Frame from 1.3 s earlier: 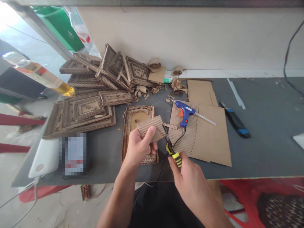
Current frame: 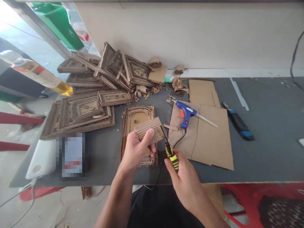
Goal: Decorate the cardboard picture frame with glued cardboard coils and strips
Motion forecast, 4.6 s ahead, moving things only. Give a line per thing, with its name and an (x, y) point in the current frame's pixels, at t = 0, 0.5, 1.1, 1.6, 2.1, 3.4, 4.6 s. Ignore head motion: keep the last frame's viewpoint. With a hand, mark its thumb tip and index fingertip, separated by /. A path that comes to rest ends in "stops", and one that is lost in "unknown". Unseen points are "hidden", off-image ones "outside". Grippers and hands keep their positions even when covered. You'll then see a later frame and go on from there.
small corrugated cardboard piece: (149, 131) (149, 130) (149, 130) (148, 132) (152, 135) (153, 136) (152, 134)
right hand: (168, 157)/(166, 154) (166, 155)/(165, 154) (167, 155)/(166, 153) (171, 165)/(172, 167) (173, 166)/(169, 170) (169, 160)/(168, 162) (171, 160)/(170, 169)

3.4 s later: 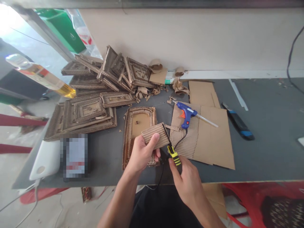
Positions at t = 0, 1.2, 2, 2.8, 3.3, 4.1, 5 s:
small corrugated cardboard piece: (155, 136) (154, 134) (157, 137) (157, 136) (159, 139) (152, 128) (153, 129)
left hand: (160, 133)/(159, 144) (161, 131)/(160, 139) (163, 133)/(163, 142) (163, 132)/(162, 139) (163, 135)/(162, 142) (156, 124)/(156, 133) (157, 126)/(158, 137)
right hand: (171, 159)/(170, 162) (173, 159)/(173, 168) (172, 157)/(170, 160) (173, 155)/(173, 160) (171, 155)/(172, 160) (173, 161)/(172, 169) (172, 161)/(172, 170)

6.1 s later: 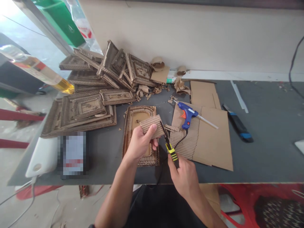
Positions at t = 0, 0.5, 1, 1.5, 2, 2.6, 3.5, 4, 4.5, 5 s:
small corrugated cardboard piece: (152, 127) (154, 131) (157, 137) (156, 136) (157, 134) (150, 132) (156, 138) (152, 141) (153, 144) (148, 128)
yellow and black snips: (171, 149) (172, 151) (174, 154) (172, 151) (172, 150) (169, 144) (190, 176) (199, 197) (186, 173) (174, 150)
left hand: (158, 124)/(157, 134) (160, 128)/(159, 138) (165, 134)/(163, 142) (163, 133)/(162, 142) (164, 131)/(162, 140) (156, 129)/(155, 139) (161, 134)/(162, 142) (157, 137)/(158, 146) (158, 140)/(159, 148) (154, 125)/(155, 137)
right hand: (170, 155)/(170, 162) (171, 158)/(170, 165) (172, 162)/(170, 168) (170, 159)/(167, 163) (170, 155)/(169, 162) (168, 151)/(170, 157) (177, 172)/(176, 178) (183, 185)/(182, 191) unknown

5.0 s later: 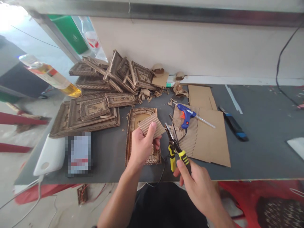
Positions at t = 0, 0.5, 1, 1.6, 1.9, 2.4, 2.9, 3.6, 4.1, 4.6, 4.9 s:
small corrugated cardboard piece: (152, 127) (155, 128) (156, 129) (158, 129) (157, 129) (156, 129) (156, 128) (156, 128) (157, 127) (153, 129) (156, 129)
yellow and black snips: (175, 148) (172, 152) (175, 155) (176, 154) (175, 154) (174, 152) (174, 152) (174, 151) (174, 151) (171, 150) (173, 151)
left hand: (157, 123)/(157, 135) (162, 124)/(160, 134) (163, 126)/(161, 136) (164, 126)/(163, 137) (164, 125)/(162, 136) (162, 125)/(161, 135) (162, 124)/(161, 136) (163, 125)/(161, 136) (165, 124)/(162, 136) (157, 124)/(158, 134) (159, 124)/(160, 133)
right hand: (178, 160)/(177, 174) (173, 157)/(174, 169) (175, 161)/(177, 173) (177, 161)/(178, 174) (176, 160)/(176, 171) (175, 159)/(175, 168) (175, 159)/(176, 167) (174, 158)/(176, 167) (174, 157)/(176, 160) (170, 156)/(174, 164) (172, 157)/(174, 163)

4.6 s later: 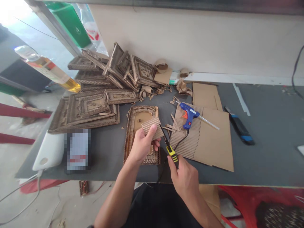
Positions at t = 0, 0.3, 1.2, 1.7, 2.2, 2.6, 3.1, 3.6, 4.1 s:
small corrugated cardboard piece: (152, 129) (155, 129) (162, 140) (165, 140) (162, 137) (162, 135) (155, 129) (153, 125) (150, 123)
yellow and black snips: (171, 151) (173, 153) (177, 160) (179, 156) (176, 152) (174, 148) (174, 144) (176, 151) (174, 153)
left hand: (157, 124)/(157, 134) (159, 124)/(160, 133) (168, 134)/(169, 144) (170, 135)/(171, 145) (168, 131)/(168, 142) (169, 130)/(168, 141) (159, 123)/(159, 134) (157, 118)/(157, 130) (154, 116)/(155, 127)
right hand: (169, 157)/(173, 165) (171, 159)/(174, 164) (172, 164)/(171, 176) (171, 161)/(167, 168) (170, 154)/(167, 164) (170, 149)/(168, 153) (171, 149)/(171, 157) (174, 155)/(173, 163) (173, 157)/(175, 170)

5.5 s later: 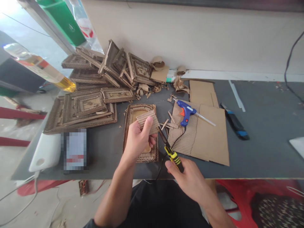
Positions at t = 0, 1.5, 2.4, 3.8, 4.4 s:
small corrugated cardboard piece: (148, 123) (155, 125) (154, 125) (150, 121) (156, 126)
yellow and black snips: (171, 153) (174, 150) (172, 149) (168, 142) (172, 148)
left hand: (153, 116)/(152, 127) (161, 119)/(161, 129) (160, 119)/(158, 131) (155, 115)/(154, 125) (161, 121)/(160, 132)
right hand: (167, 160)/(171, 172) (170, 160)/(163, 167) (168, 156)/(167, 173) (161, 149)/(172, 162) (169, 154)/(171, 158)

